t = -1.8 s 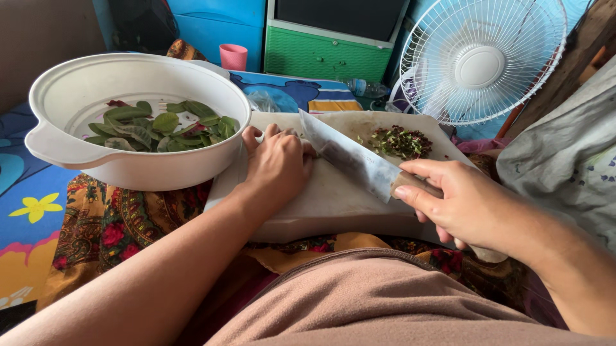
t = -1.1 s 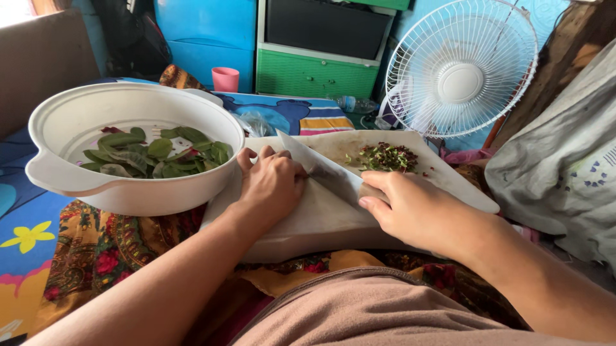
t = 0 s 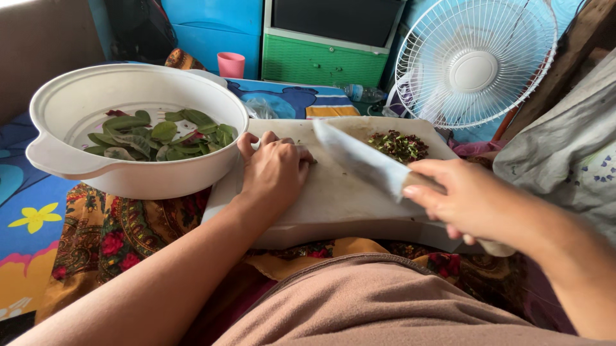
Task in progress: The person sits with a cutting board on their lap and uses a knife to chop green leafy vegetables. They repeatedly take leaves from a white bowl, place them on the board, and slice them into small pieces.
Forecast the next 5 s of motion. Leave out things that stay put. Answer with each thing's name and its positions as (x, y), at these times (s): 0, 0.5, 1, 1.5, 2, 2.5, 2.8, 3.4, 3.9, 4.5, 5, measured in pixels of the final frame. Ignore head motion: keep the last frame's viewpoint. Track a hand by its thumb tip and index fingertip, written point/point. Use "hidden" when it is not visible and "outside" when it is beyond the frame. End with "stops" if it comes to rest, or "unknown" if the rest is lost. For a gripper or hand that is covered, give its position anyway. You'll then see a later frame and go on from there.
large kitchen knife with wooden handle: (383, 173) (374, 175) (368, 179) (358, 177) (352, 170) (383, 188) (374, 181) (357, 171) (410, 164) (369, 179) (368, 178)
right hand: (400, 192)/(399, 186) (396, 193)/(392, 187) (386, 195)/(382, 193) (377, 201)/(388, 193) (367, 189)/(373, 188) (404, 211)/(399, 199) (396, 202)/(391, 192) (370, 189)/(370, 175) (428, 188)/(427, 187) (387, 200)/(380, 188) (384, 198)/(380, 185)

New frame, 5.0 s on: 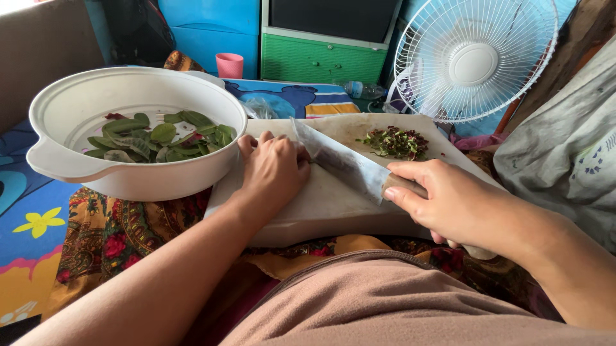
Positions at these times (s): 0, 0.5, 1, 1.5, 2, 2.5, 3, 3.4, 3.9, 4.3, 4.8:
large kitchen knife with wooden handle: (365, 174) (353, 171) (365, 178) (365, 177) (375, 166) (372, 166) (362, 176) (347, 168) (364, 171) (405, 168) (383, 158)
left hand: (305, 164)/(303, 161) (303, 166)/(303, 164) (305, 169)/(304, 163) (303, 165)/(303, 164) (306, 164)/(304, 163) (311, 170)/(303, 169) (311, 172)/(302, 172) stops
right hand: (381, 193)/(377, 180) (372, 190)/(377, 191) (387, 203)/(396, 204) (380, 200)/(389, 205) (390, 184)/(389, 182) (390, 185)/(386, 180) (377, 196)/(377, 189) (362, 187)/(368, 181) (382, 193)/(382, 177) (420, 186)/(421, 191) (409, 183)/(404, 161)

